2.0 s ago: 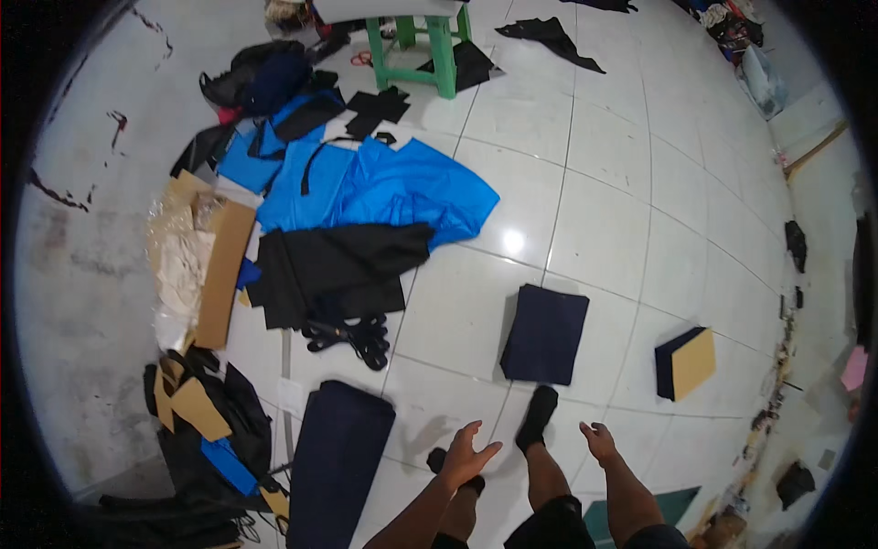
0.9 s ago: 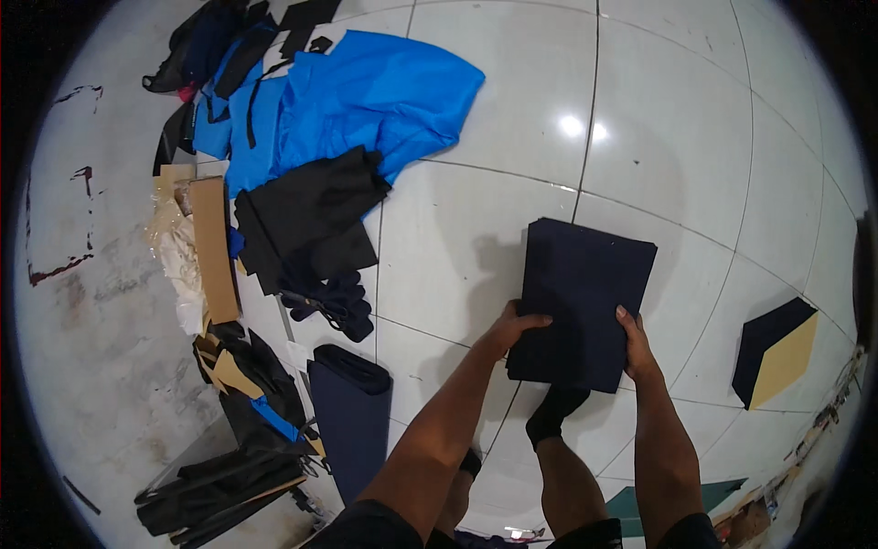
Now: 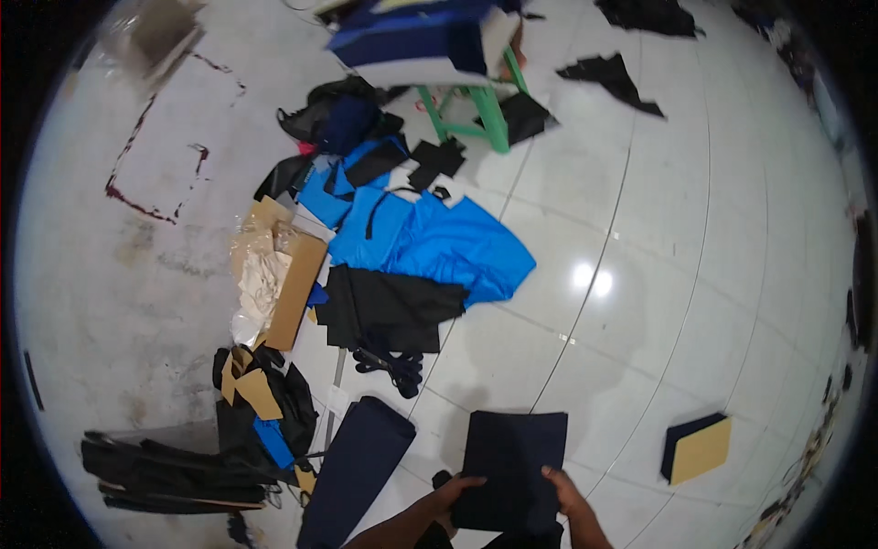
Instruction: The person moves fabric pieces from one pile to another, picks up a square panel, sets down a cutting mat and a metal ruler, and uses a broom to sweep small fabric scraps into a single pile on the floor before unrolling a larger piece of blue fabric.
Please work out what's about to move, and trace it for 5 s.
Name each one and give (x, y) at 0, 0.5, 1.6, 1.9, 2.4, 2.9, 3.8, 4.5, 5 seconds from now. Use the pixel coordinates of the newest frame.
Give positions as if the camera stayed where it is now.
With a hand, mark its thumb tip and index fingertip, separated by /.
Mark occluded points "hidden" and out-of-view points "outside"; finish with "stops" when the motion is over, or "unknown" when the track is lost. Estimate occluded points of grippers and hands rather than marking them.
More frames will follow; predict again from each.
stack of navy fabric pieces: (512, 469) (497, 418) (355, 197) (334, 197) (332, 211) (321, 216) hidden hidden hidden
left hand: (484, 472)/(490, 476) (463, 433)/(482, 438) (514, 343)/(512, 362) (563, 258)/(561, 280) (623, 307)/(630, 336) (720, 279)/(708, 301) (694, 330)/(698, 307) (712, 388)/(699, 356) (679, 434)/(672, 407)
right hand: (546, 464)/(536, 466) (542, 400)/(539, 405) (365, 187)/(381, 189) (337, 188)/(350, 186) (344, 200)/(361, 181) (352, 209)/(346, 209) (323, 477)/(327, 468) (633, 534)/(616, 534) (680, 471)/(665, 470)

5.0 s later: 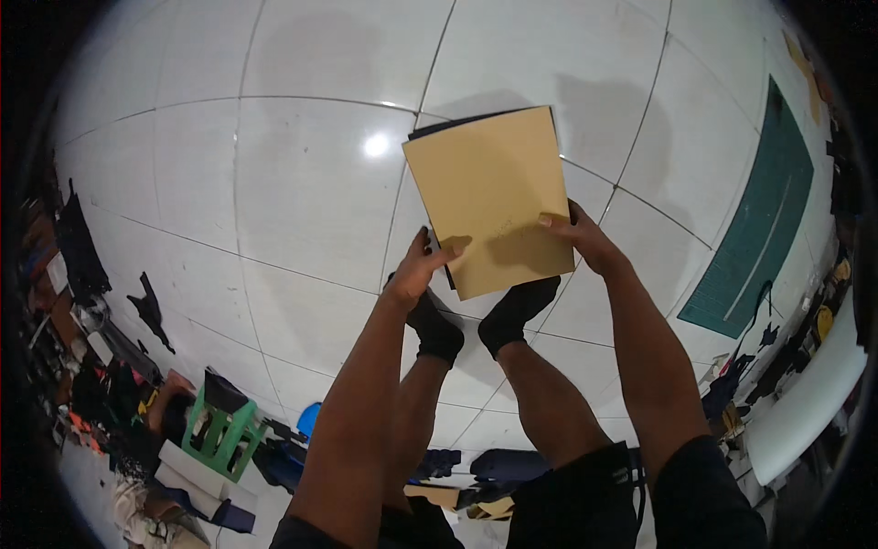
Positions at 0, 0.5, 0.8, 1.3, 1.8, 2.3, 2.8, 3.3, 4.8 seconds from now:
tan square panel with dark fabric stack: (490, 200) (487, 199) (498, 204) (564, 83) hidden hidden hidden hidden hidden
left hand: (457, 249)/(422, 231) (453, 225)/(460, 222) (449, 229)/(462, 236) (476, 122)/(499, 149) unknown
right hand: (545, 218)/(555, 199) (537, 217)/(546, 208) (546, 223)/(544, 220) (651, 104)/(630, 129) unknown

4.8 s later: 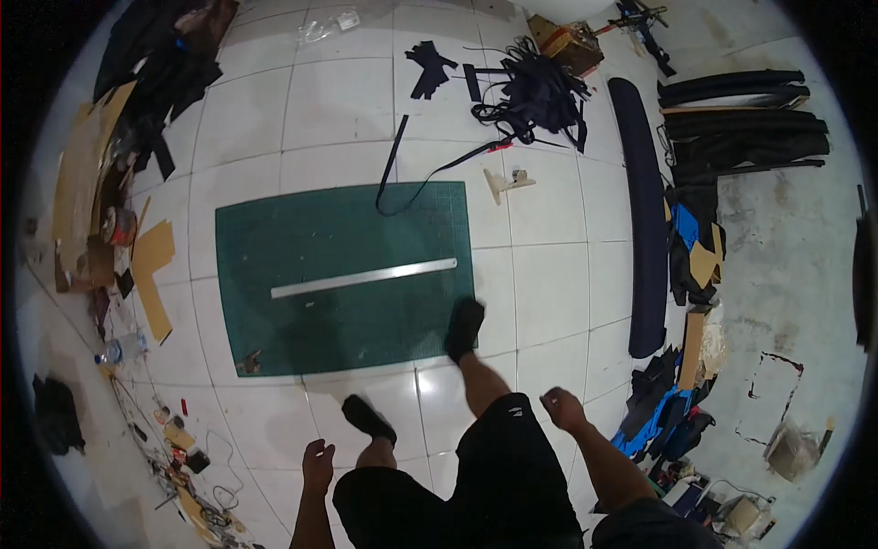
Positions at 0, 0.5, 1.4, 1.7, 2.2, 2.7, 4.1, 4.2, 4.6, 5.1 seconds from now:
red utility knife: (499, 145) (499, 145) (525, 145) (563, 178) (573, 201) (489, 223) (224, 347) (216, 346) (155, 352) (158, 354)
pair of large metal clips: (508, 183) (508, 183) (514, 192) (526, 188) (530, 204) (465, 291) (179, 383) (178, 380) (161, 373) (157, 374)
single large metal clip: (248, 364) (248, 364) (248, 364) (248, 364) (248, 364) (248, 364) (230, 361) (221, 361) (162, 358) (167, 361)
left hand: (331, 446)/(322, 440) (477, 306)/(467, 299) (511, 214)/(505, 199) (530, 191)/(517, 180) (532, 201)/(521, 197) (461, 285)/(454, 284) (177, 381)/(178, 381) (175, 379)/(176, 380) (155, 373)/(158, 376) (196, 389)/(192, 387)
right hand: (543, 395)/(548, 394) (518, 189)/(519, 184) (524, 154)/(529, 149) (567, 176)/(567, 181) (584, 191)/(574, 207) (498, 219)/(501, 229) (240, 366)/(235, 358) (229, 365)/(224, 358) (164, 368)/(160, 360) (245, 345)/(247, 332)

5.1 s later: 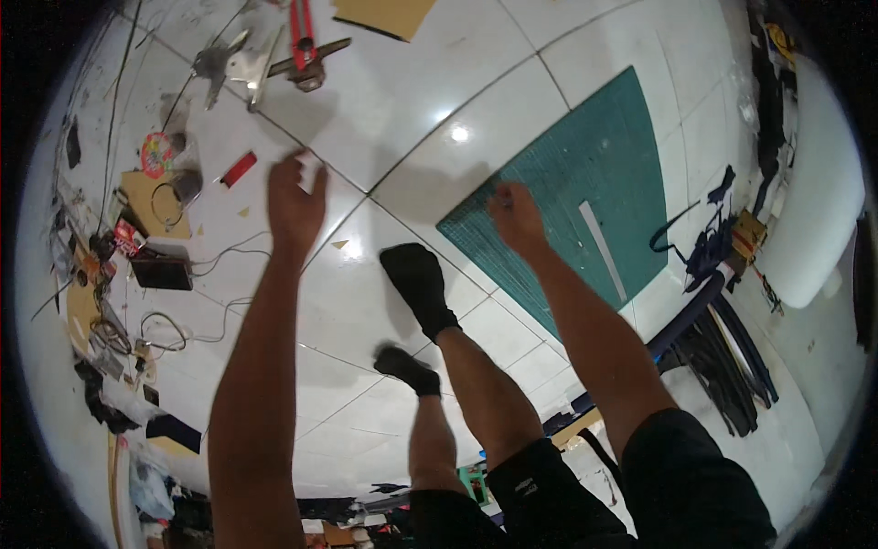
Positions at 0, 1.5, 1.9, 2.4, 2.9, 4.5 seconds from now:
green cutting mat: (576, 199) (596, 317) (559, 377) (484, 437) (431, 468) (374, 469)
long metal ruler: (604, 251) (588, 370) (554, 396) (549, 408) (533, 444) (471, 484)
left hand: (323, 167)/(306, 150) (492, 386)/(487, 361) (473, 458)/(465, 434) (454, 485)/(444, 474) (430, 498)/(422, 491) (364, 507)/(361, 505)
right hand: (491, 199)/(500, 184) (569, 406)/(575, 399) (539, 430)/(534, 428) (535, 452)/(534, 450) (528, 476)/(531, 475) (489, 500)/(496, 496)

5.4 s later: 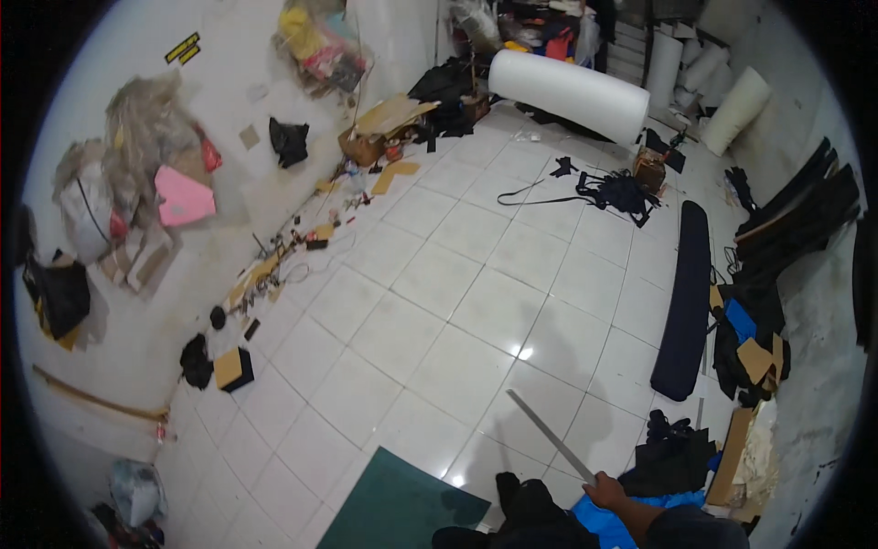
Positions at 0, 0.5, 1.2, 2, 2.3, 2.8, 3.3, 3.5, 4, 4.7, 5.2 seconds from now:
long metal ruler: (553, 438) (548, 395) (412, 298) (294, 293) (310, 301) (296, 292) hidden hidden hidden hidden hidden
left hand: outside (381, 540)/(388, 543) (306, 382)/(308, 389) (316, 317)/(318, 327) (322, 314)/(320, 322) (312, 327)/(317, 336) (250, 401)/(261, 404) (237, 407)/(252, 407) (237, 399)/(247, 396) (232, 382)/(238, 381) (223, 367)/(233, 366)
right hand: (585, 483)/(598, 475) (570, 442)/(585, 439) (452, 318)/(464, 311) (315, 273)/(318, 270) (339, 270)/(339, 266) (319, 286)/(321, 285) (266, 323)/(262, 320) (258, 340)/(250, 338) (261, 338)/(256, 333) (265, 329)/(262, 323) (268, 317)/(265, 312)

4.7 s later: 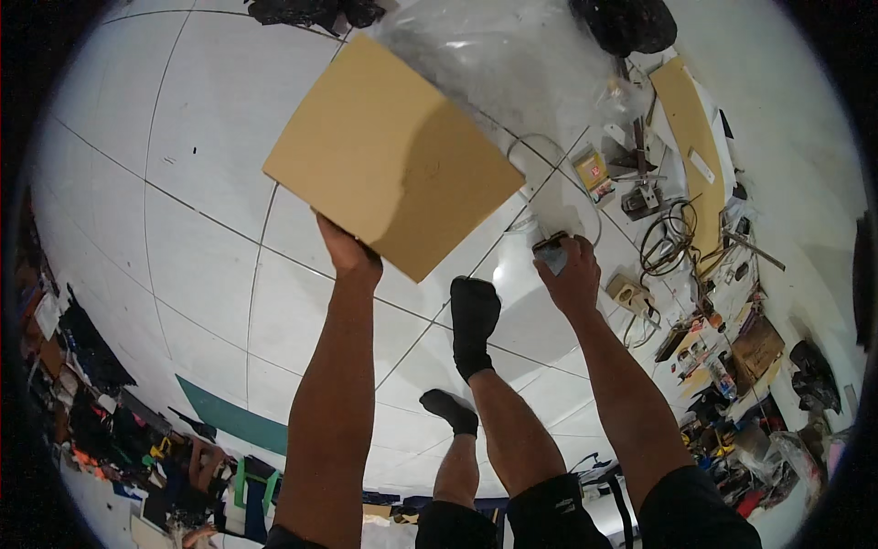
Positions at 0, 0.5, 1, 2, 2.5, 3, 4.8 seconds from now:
tan square panel with dark fabric stack: (392, 158) (452, 55) (459, 35) stops
left hand: (318, 196)/(341, 175) (371, 91)/(405, 94) (406, 349)/(404, 332) (558, 525)/(572, 512) (585, 511)/(598, 492) (555, 509)/(555, 507) (93, 399)/(94, 389)
right hand: (542, 262)/(566, 238) (573, 299)/(591, 282) (589, 381)/(602, 367) (237, 450)/(230, 449) (338, 548)/(330, 540) (315, 508)/(312, 502) unknown

